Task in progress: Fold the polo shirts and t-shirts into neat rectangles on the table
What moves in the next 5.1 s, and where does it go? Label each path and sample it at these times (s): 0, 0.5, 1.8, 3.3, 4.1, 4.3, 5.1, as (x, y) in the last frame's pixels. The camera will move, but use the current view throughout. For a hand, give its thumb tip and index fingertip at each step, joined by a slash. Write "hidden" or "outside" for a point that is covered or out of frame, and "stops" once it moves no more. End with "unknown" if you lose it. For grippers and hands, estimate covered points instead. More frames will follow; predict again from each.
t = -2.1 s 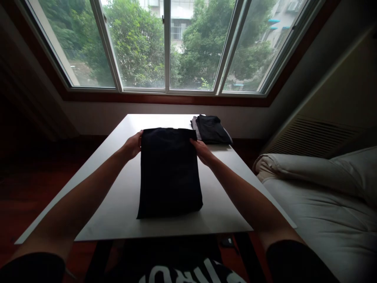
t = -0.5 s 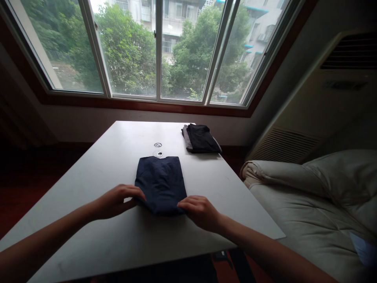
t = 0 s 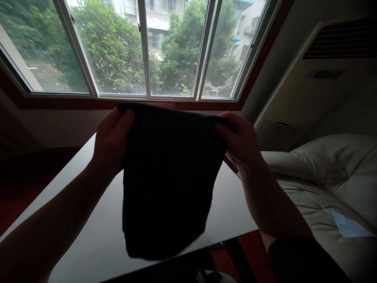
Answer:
navy blue polo shirt: (168, 179) (202, 93) (193, 131) stops

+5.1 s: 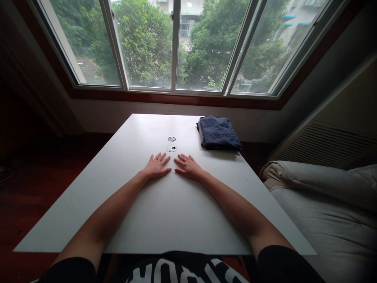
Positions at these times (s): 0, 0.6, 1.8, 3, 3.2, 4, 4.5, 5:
navy blue polo shirt: (219, 131) (219, 131) (219, 131) (219, 131) (218, 130) (184, 144) (180, 171) (174, 188)

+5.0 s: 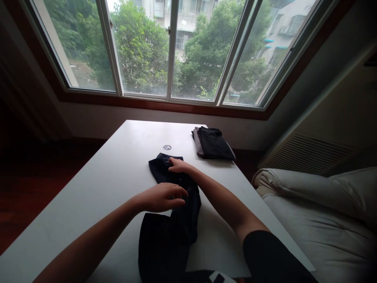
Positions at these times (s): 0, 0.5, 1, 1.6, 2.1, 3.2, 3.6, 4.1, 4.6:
navy blue polo shirt: (174, 210) (148, 185) (135, 170) (116, 164) (114, 145) stops
black shirt: (214, 142) (214, 142) (217, 142) (213, 142) (175, 189) (126, 179) (107, 175) (106, 171) (123, 162)
gray polo shirt: (197, 142) (197, 142) (197, 142) (197, 142) (197, 142) (197, 142) (216, 142) (216, 141) (214, 136)
left hand: (186, 206)/(191, 200) (163, 189)/(157, 190) (163, 179)/(161, 169) (137, 160)/(139, 153) (167, 182)/(173, 172) unknown
right hand: (169, 172)/(168, 165) (187, 142)/(187, 141) (205, 144)/(208, 143) (203, 137)/(199, 141) (183, 160)/(183, 162) (173, 132)/(174, 128) (197, 146)/(204, 143) (202, 144)/(206, 144) (202, 137)/(202, 139)

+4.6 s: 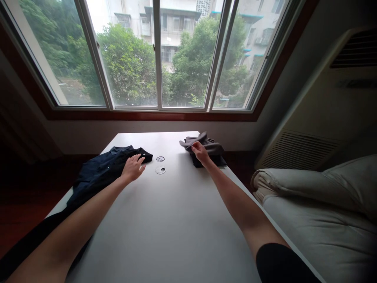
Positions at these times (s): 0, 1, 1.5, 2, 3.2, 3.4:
gray polo shirt: (203, 145) (180, 217) (179, 221) (79, 190) (83, 194) (83, 194)
slate blue shirt: (213, 160) (213, 160) (213, 160) (213, 160) (175, 181) (161, 199)
left hand: (145, 165)/(145, 158) outside outside unknown
right hand: (192, 147)/(192, 149) (168, 178)/(175, 168) (165, 175)/(164, 174) (149, 134)/(148, 136) (179, 184)/(178, 184) (180, 199)/(179, 201)

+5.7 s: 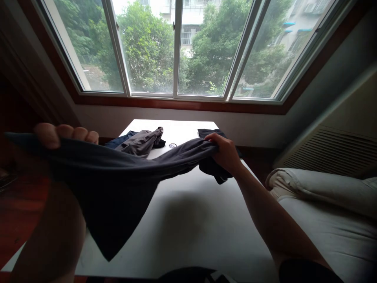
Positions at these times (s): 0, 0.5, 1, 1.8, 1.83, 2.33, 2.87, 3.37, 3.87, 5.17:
slate blue shirt: (138, 173) (166, 187) (137, 183) (122, 179) (130, 176) stops
black buttoned polo shirt: (211, 134) (211, 134) (211, 134) (211, 134) (214, 137) (221, 139) (218, 158) (215, 163) (191, 205) (126, 189)
right hand: (208, 146)/(206, 142) (202, 182)/(197, 162) (191, 158)/(187, 155) (209, 146)/(215, 141) (209, 147)/(215, 142) (214, 155)/(212, 155) (224, 169)/(222, 169) (208, 183)/(206, 173) (212, 177)/(206, 175) (171, 138)/(173, 137)

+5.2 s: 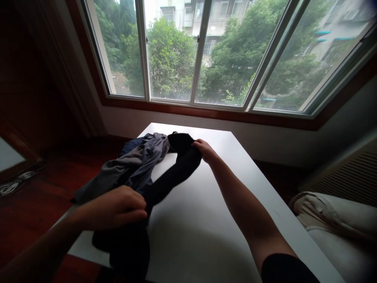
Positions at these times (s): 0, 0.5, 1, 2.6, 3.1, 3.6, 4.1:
black buttoned polo shirt: (156, 189) (133, 171) (133, 171) hidden (148, 166) (134, 174) (134, 174)
left hand: (146, 215)/(128, 219) (146, 183)/(150, 177) (154, 205)/(155, 205) unknown
right hand: (190, 144)/(191, 144) (183, 156)/(182, 155) (198, 177)/(195, 176) (200, 178)/(198, 173) (201, 178)/(198, 173) (201, 180)/(198, 174) (202, 183)/(199, 176)

